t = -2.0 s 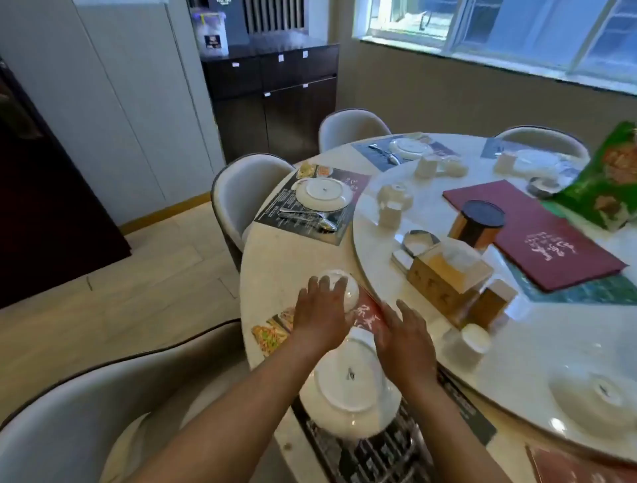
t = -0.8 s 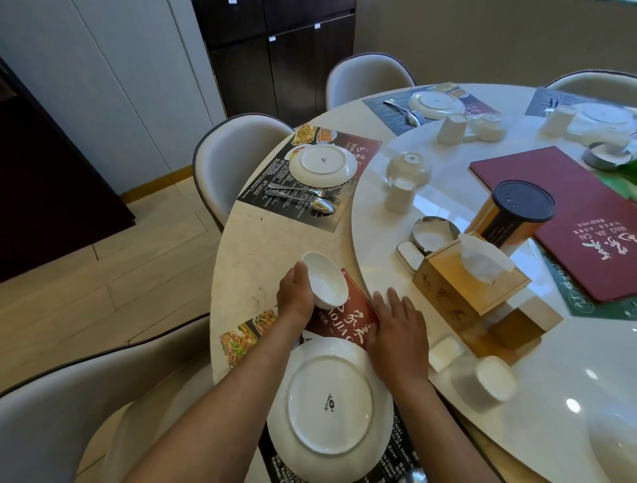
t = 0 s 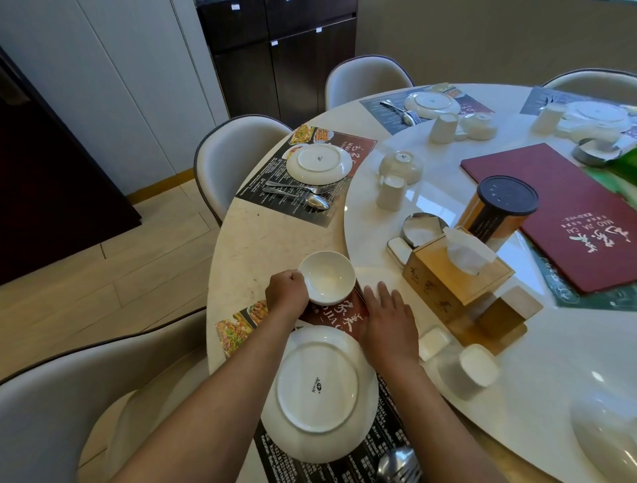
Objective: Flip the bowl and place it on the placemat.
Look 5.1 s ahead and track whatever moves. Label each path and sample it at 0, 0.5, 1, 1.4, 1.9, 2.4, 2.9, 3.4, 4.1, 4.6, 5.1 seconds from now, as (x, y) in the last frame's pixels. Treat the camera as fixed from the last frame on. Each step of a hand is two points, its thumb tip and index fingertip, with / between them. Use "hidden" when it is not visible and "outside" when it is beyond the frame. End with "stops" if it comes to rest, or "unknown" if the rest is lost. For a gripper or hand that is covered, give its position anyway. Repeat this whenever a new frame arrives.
white plate with red logo: (318, 392) (318, 390) (305, 399) (285, 403) (292, 390) (293, 393) (286, 394) (281, 391) (281, 391) (276, 396) (276, 396)
metal fork: (404, 472) (404, 472) (404, 472) (404, 472) (404, 472) (404, 472) (404, 472) (404, 472) (404, 472) outside outside
left hand: (293, 275)/(306, 282) (291, 403)/(287, 360) (270, 453)/(273, 380) (241, 416)/(243, 398) (260, 363)/(261, 344) (270, 359)/(259, 340) (228, 389)/(231, 367) (222, 379)/(232, 352) (225, 384)/(230, 354) outside outside
right hand: (361, 316)/(368, 285) (351, 395)/(375, 406) (332, 394)/(356, 394) (326, 378)/(319, 393) (343, 377)/(335, 395) (342, 398)/(352, 422) (328, 415)/(345, 372) (316, 441)/(337, 410) (318, 435)/(344, 389) outside/(426, 482) outside

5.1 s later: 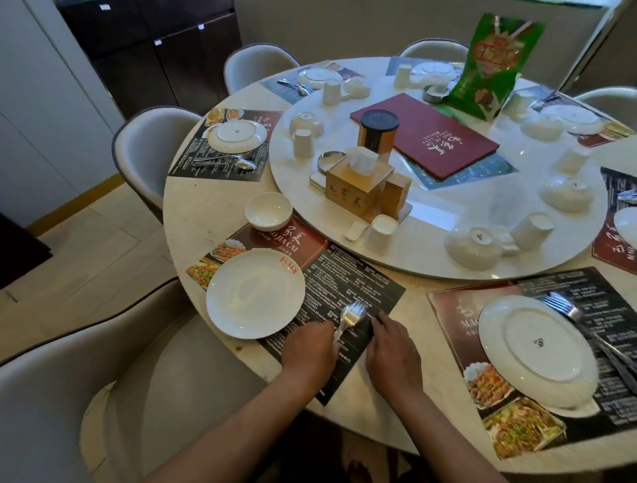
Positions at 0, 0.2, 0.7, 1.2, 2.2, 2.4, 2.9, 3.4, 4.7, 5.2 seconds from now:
metal fork: (339, 331) (337, 317) (244, 305) (222, 301) (215, 304) stops
metal spoon: (341, 332) (341, 332) (341, 332) (341, 332) (336, 334) (339, 335) (267, 327) (233, 321) (227, 326) (227, 326)
white chopstick rest: (355, 231) (355, 231) (355, 231) (355, 231) (355, 231) (355, 231) (355, 231) (355, 231) (360, 226) (339, 235)
left hand: (337, 337)/(330, 336) (326, 331)/(323, 342) (237, 309)/(240, 298) (212, 304)/(216, 295) (339, 341)/(325, 334) (334, 334)/(330, 338) (263, 328)/(267, 328) (229, 321)/(234, 313) (361, 231)/(350, 220) (337, 242)/(339, 232)
right hand: (373, 336)/(374, 317) (374, 332)/(372, 315) (294, 315)/(307, 304) (290, 319)/(296, 297) (370, 339)/(373, 333) (370, 344)/(371, 334) (311, 317)/(320, 305) (290, 318)/(300, 293) (402, 259)/(403, 251) (397, 271)/(399, 260)

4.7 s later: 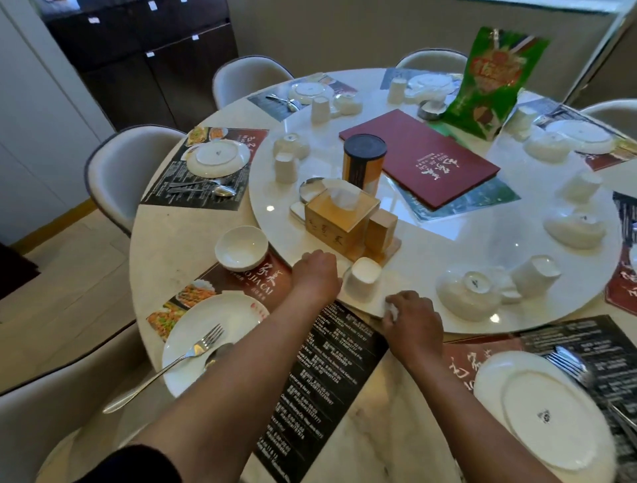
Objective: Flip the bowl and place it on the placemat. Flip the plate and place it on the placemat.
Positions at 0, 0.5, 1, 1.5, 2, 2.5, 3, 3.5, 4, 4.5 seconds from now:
white chopstick rest: (341, 267) (318, 279) (317, 324) (318, 326) (308, 317) stops
small white cup: (362, 277) (362, 277) (362, 277) (362, 277) (366, 288) (351, 340) (342, 337) stops
left hand: (341, 274)/(331, 261) (313, 289)/(316, 276) (300, 314)/(324, 310) (309, 337)/(315, 310) (326, 378)/(315, 337) (325, 395)/(313, 349) (324, 395)/(313, 349) (328, 405)/(316, 359) (443, 446)/(433, 387) (492, 363)/(498, 311)
right hand: (387, 310)/(388, 298) (381, 323)/(384, 310) (343, 361)/(355, 334) (357, 304)/(378, 282) (354, 302)/(368, 269) (339, 349)/(360, 330) (329, 357)/(353, 325) (346, 371)/(384, 325) (475, 431)/(502, 392) (545, 389)/(549, 354)

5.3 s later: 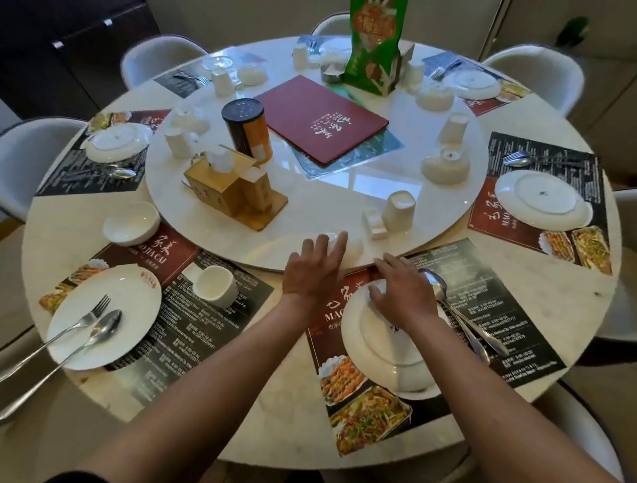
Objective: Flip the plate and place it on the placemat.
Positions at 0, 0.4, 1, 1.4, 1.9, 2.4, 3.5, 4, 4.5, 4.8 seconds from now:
small white bowl: (336, 249) (314, 297) stops
white plate with red logo: (393, 336) (393, 336) (393, 336) (393, 336) (393, 336) (393, 336) (404, 355) (402, 359) (413, 350) (420, 341)
left hand: (337, 274)/(334, 240) (285, 295)/(285, 289) (295, 300)/(289, 294) (300, 297)/(292, 291) (342, 333)/(319, 294) (440, 398)/(420, 346) (452, 413)/(410, 364) (436, 435)/(408, 377) (428, 386)/(424, 356) (408, 341)/(399, 340)
right hand: (371, 286)/(376, 260) (347, 331)/(366, 295) (352, 335)/(368, 295) (352, 335)/(368, 294) (393, 341)/(406, 308) (459, 377)/(458, 333) (449, 348)/(447, 342) (442, 351)/(454, 354) (460, 332)/(443, 315) (474, 290)/(474, 330)

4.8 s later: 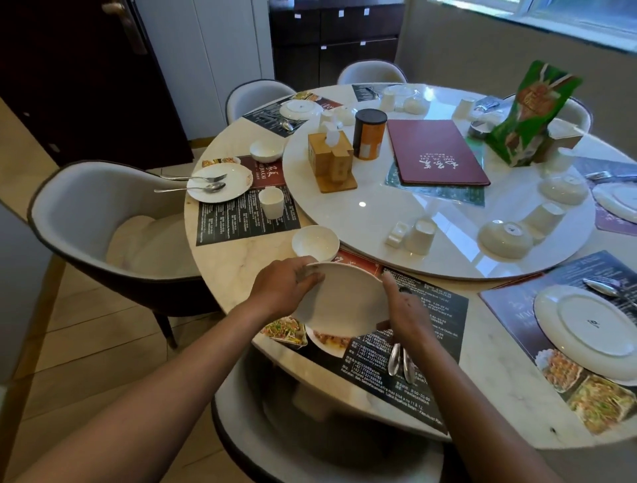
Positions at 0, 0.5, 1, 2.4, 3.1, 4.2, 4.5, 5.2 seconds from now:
white plate with red logo: (341, 300) (334, 326) (336, 331) stops
metal fork: (395, 354) (395, 354) (395, 354) (395, 354) (395, 354) (409, 309) (339, 328) (309, 344)
left hand: (320, 270)/(320, 272) (328, 291)/(324, 278) (307, 302)/(304, 280) (290, 329)/(287, 300) (291, 322)/(286, 296) (388, 317)/(387, 320) (321, 332)/(320, 332) (291, 343)/(299, 337)
right hand: (386, 275)/(374, 310) (377, 334)/(375, 333) (378, 345)/(383, 353) (374, 353)/(383, 334) (378, 337)/(390, 327) (422, 324)/(422, 302) (378, 344)/(381, 323) (380, 361)/(383, 339)

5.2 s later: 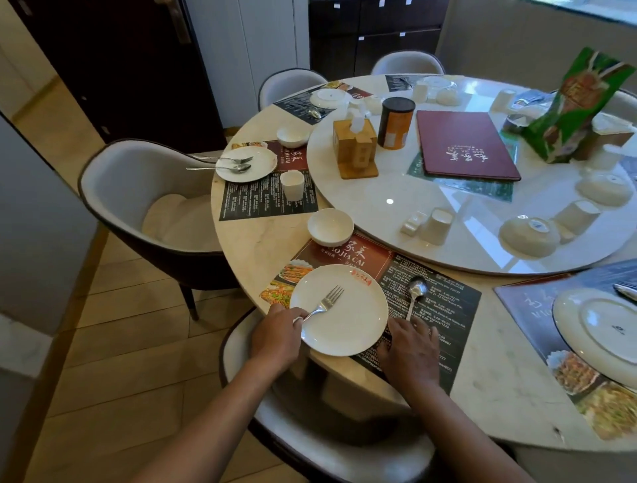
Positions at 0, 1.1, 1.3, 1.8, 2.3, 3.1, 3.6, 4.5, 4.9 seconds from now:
metal spoon: (411, 308) (418, 301) (418, 293) (392, 302) (327, 334) (343, 321) hidden hidden (342, 308)
white chopstick rest: (414, 223) (414, 223) (414, 223) (414, 223) (414, 223) (414, 223) (414, 223) (409, 229) (413, 267)
left hand: (297, 314)/(305, 311) (422, 317)/(411, 312) (420, 308)/(411, 305) (397, 300)/(394, 289) (330, 337)/(330, 324) (349, 316)/(340, 306) (415, 235)/(408, 222) (420, 240)/(390, 223) (423, 277)/(394, 263)
right hand: (381, 341)/(387, 321) (432, 329)/(436, 307) (433, 329)/(436, 308) (421, 323)/(427, 294) (389, 349)/(398, 321) (400, 333)/(406, 315) (446, 261)/(451, 249) (446, 257)/(449, 245) (440, 298)/(442, 285)

